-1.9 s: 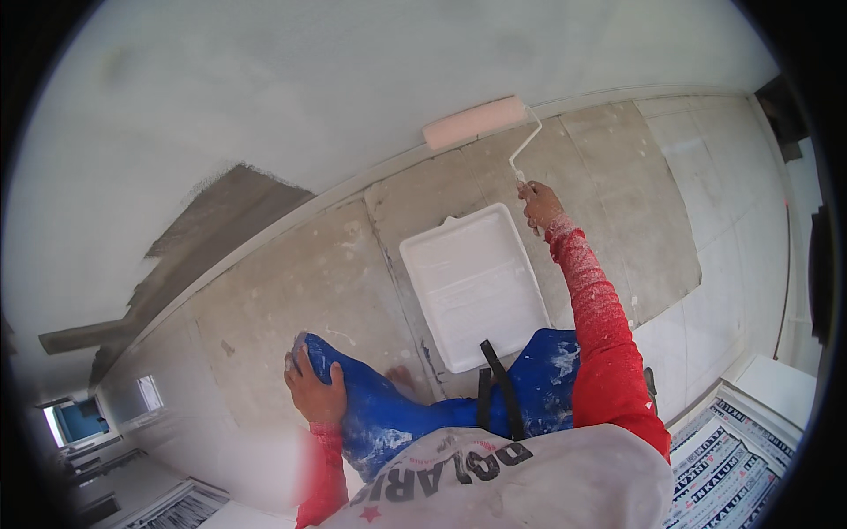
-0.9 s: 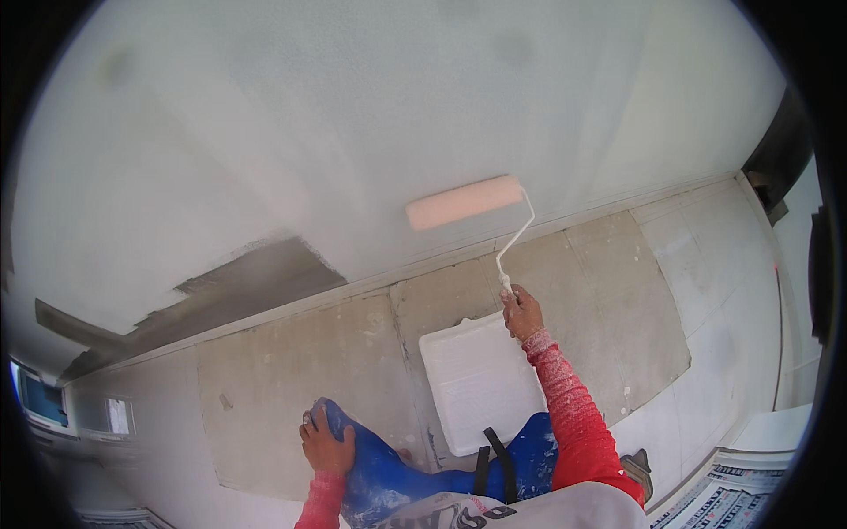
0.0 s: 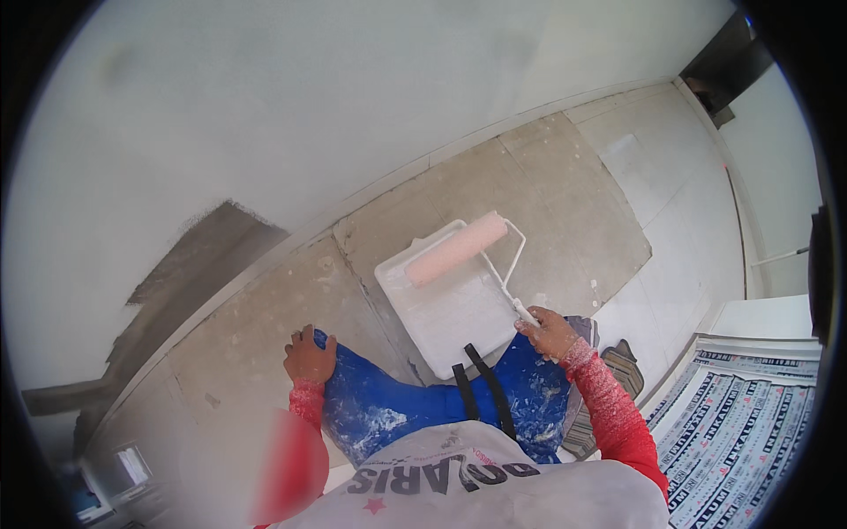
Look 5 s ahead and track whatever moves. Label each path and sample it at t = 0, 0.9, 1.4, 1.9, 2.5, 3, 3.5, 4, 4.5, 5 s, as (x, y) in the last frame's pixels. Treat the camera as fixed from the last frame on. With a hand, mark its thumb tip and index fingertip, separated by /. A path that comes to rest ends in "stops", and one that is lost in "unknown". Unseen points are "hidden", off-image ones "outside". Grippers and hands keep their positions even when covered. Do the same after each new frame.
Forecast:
pink paint roller with white handle: (457, 249) (441, 294) (441, 292) (454, 313) (454, 312) (453, 309) (450, 306) (455, 308) (459, 294) (283, 264)
left hand: (330, 343)/(306, 330) (407, 493)/(387, 484) (421, 509)/(404, 506) (405, 503)/(390, 502) (405, 505)/(389, 504) (406, 506)/(390, 503) (408, 505)/(391, 504) (395, 507)/(382, 503) (344, 510)/(336, 504) (315, 524)/(308, 516)
right hand: (516, 324)/(523, 327) (486, 350)/(492, 351) (488, 345)/(496, 342) (500, 362)/(511, 358) (503, 363)/(514, 364) (503, 351)/(515, 355) (498, 350)/(508, 358) (499, 365)/(505, 371) (493, 394)/(502, 389) (322, 339)/(337, 334)

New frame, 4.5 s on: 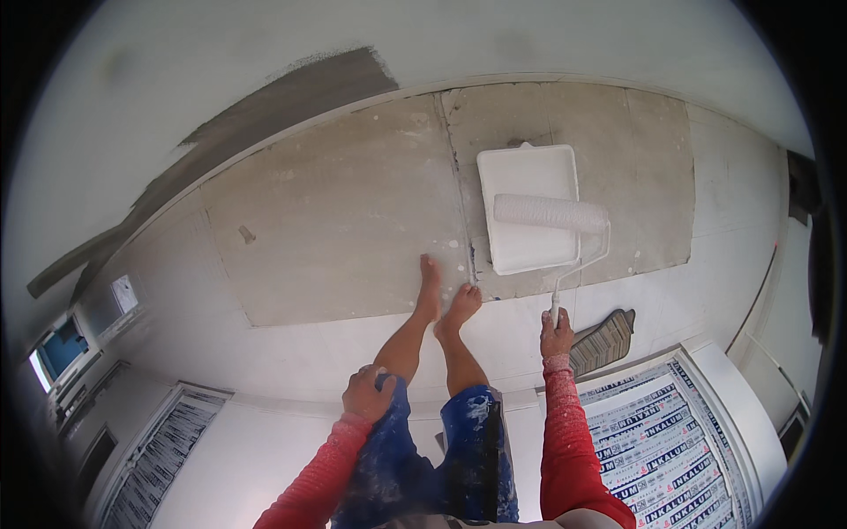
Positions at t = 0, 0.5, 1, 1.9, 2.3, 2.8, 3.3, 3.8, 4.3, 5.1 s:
pink paint roller with white handle: (551, 213) (388, 118) (362, 104) hidden hidden hidden hidden (476, 214) (531, 251) (524, 198)
left hand: (391, 381)/(381, 372) (347, 386)/(338, 375) (331, 378)/(325, 369) (281, 377)/(283, 376) (265, 362)/(267, 361) (254, 346)/(255, 339) (312, 374)/(310, 365) (349, 394)/(331, 374) (393, 327)/(382, 319) (451, 197)/(449, 203)
right hand: (544, 311)/(550, 309) (412, 206)/(425, 204) (389, 179)/(399, 181) (213, 223)/(250, 168) unknown

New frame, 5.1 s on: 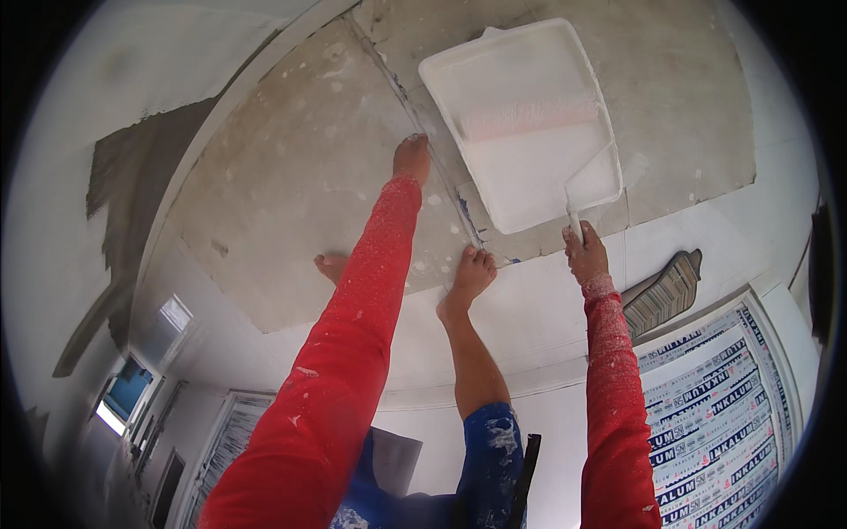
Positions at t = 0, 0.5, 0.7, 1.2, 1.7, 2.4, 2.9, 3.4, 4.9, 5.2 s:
pink paint roller with white handle: (529, 116) (536, 109) (539, 106) (523, 118) (463, 148) (396, 181) (351, 216) (288, 248) (222, 302) (214, 299)
white plastic paint tray: (521, 126) (521, 126) (521, 126) (497, 146) (426, 175) (333, 229) (301, 255) (261, 278) (210, 320) (203, 319)
paint-spattered cardboard sheet: (609, 99) (612, 117) (620, 117) (601, 111) (542, 117) (462, 135) (420, 172) (344, 203) (258, 269) (248, 271)
left hand: (424, 136)/(427, 145) (439, 122)/(439, 132) (443, 118)/(439, 124) (426, 134)/(422, 139) (378, 172)/(376, 176) (322, 207)/(324, 208) (293, 230)/(296, 232) (258, 254)/(261, 255) (211, 302)/(215, 300) (203, 298)/(205, 297)
right hand: (566, 228)/(570, 231) (566, 218)/(580, 215) (567, 217)/(582, 217) (556, 231)/(568, 229) (498, 261)/(514, 256) (420, 290)/(438, 286) (367, 313)/(386, 309) (309, 325)/(326, 321) (239, 355)/(248, 354) (233, 352)/(241, 352)

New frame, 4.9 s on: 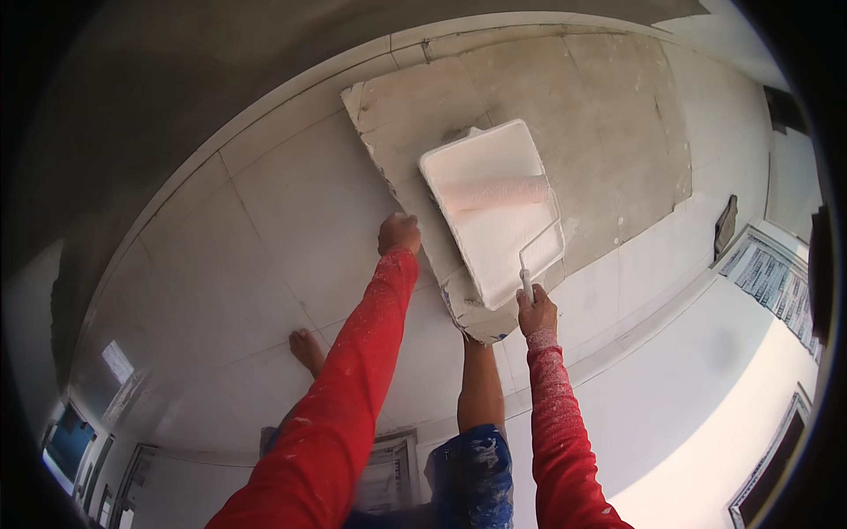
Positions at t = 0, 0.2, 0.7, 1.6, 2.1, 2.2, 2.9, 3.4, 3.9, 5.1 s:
pink paint roller with white handle: (494, 194) (474, 190) (442, 200) (496, 199) (486, 197) (492, 218) (478, 232) (473, 233) (480, 238) (480, 190)
white plastic paint tray: (494, 212) (470, 212) (448, 223) (495, 201) (495, 201) (495, 201) (487, 207) (482, 209) (482, 202) (482, 202)
paint-spattered cardboard sheet: (556, 159) (540, 159) (527, 162) (533, 167) stops
left hand: (414, 217)/(409, 220) (386, 213)/(379, 217) (359, 230)/(358, 233) (393, 209)/(383, 212) (438, 366)/(427, 365) (445, 385)/(435, 384) (510, 103)/(491, 109) (504, 132)/(494, 136) (409, 218)/(437, 194) (515, 423)/(495, 405)
right hand: (520, 290)/(527, 289) (500, 291)/(508, 292) (497, 282)/(506, 285) (539, 285)/(544, 279) (521, 287)/(528, 283) (523, 304)/(530, 300) (507, 328)/(509, 309) (510, 325)/(512, 306) (521, 326)/(525, 315) (516, 268)/(520, 272)

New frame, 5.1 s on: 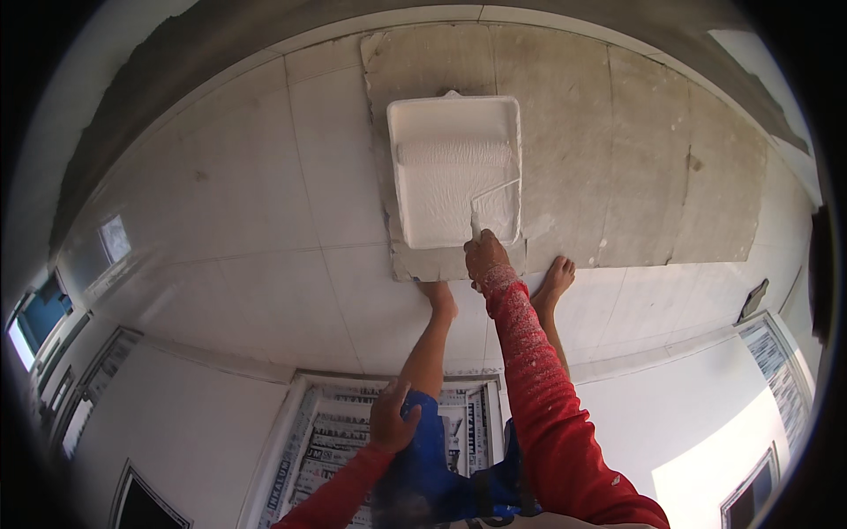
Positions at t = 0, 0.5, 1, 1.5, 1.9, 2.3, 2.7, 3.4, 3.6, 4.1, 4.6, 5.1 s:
pink paint roller with white handle: (454, 155) (455, 159) (460, 164) (468, 168) (616, 184) (776, 194) (787, 175) (767, 137) (778, 139) hidden hidden hidden
left hand: (418, 407)/(405, 381) (418, 404)/(408, 384) (415, 402)/(407, 383) (420, 399)/(408, 382) (429, 370)/(414, 363) (538, 368)/(532, 359) (661, 310)/(651, 307) (707, 365)/(696, 367) (712, 365)/(703, 367) (724, 348)/(713, 344) (743, 305)/(733, 301) (745, 312)/(734, 308)
right hand: (468, 248)/(475, 254) (469, 250)/(476, 255) (469, 261)/(477, 263) (478, 278)/(489, 268) (610, 329)/(614, 305) (754, 288)/(752, 276) (781, 243)/(778, 239) (769, 184)/(765, 183) (779, 194)/(775, 191) unknown

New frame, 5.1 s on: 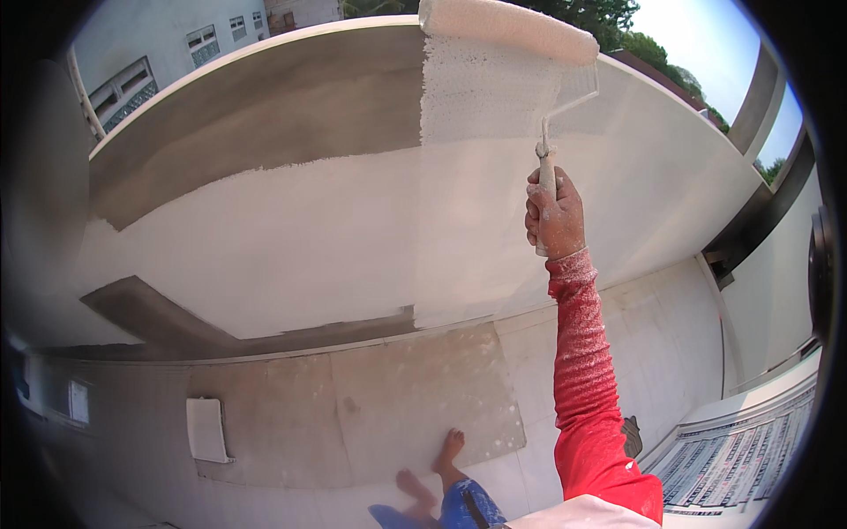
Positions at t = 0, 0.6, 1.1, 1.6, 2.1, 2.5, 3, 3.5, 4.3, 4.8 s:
pink paint roller with white handle: (510, 26) (449, 46) (395, 221) (399, 302) (398, 329) (403, 343) (474, 338) (491, 324) (499, 274) (541, 180)
left hand: (385, 501)/(384, 501) (402, 521)/(397, 520) (411, 526)/(394, 521) (401, 516)/(369, 505) (383, 455)/(356, 444) (395, 430)/(375, 418) (386, 417)/(378, 411) (348, 436)/(344, 445) (377, 407)/(369, 411) (378, 407)/(369, 408)
right hand: (531, 188)/(530, 187) (408, 220)/(409, 214) (408, 322)/(411, 315) (411, 368)/(413, 364) (411, 383)/(415, 379) (416, 387)/(421, 383) (492, 378)/(492, 376) (502, 361)/(503, 360) (511, 341)/(512, 333) (534, 268)/(532, 263)

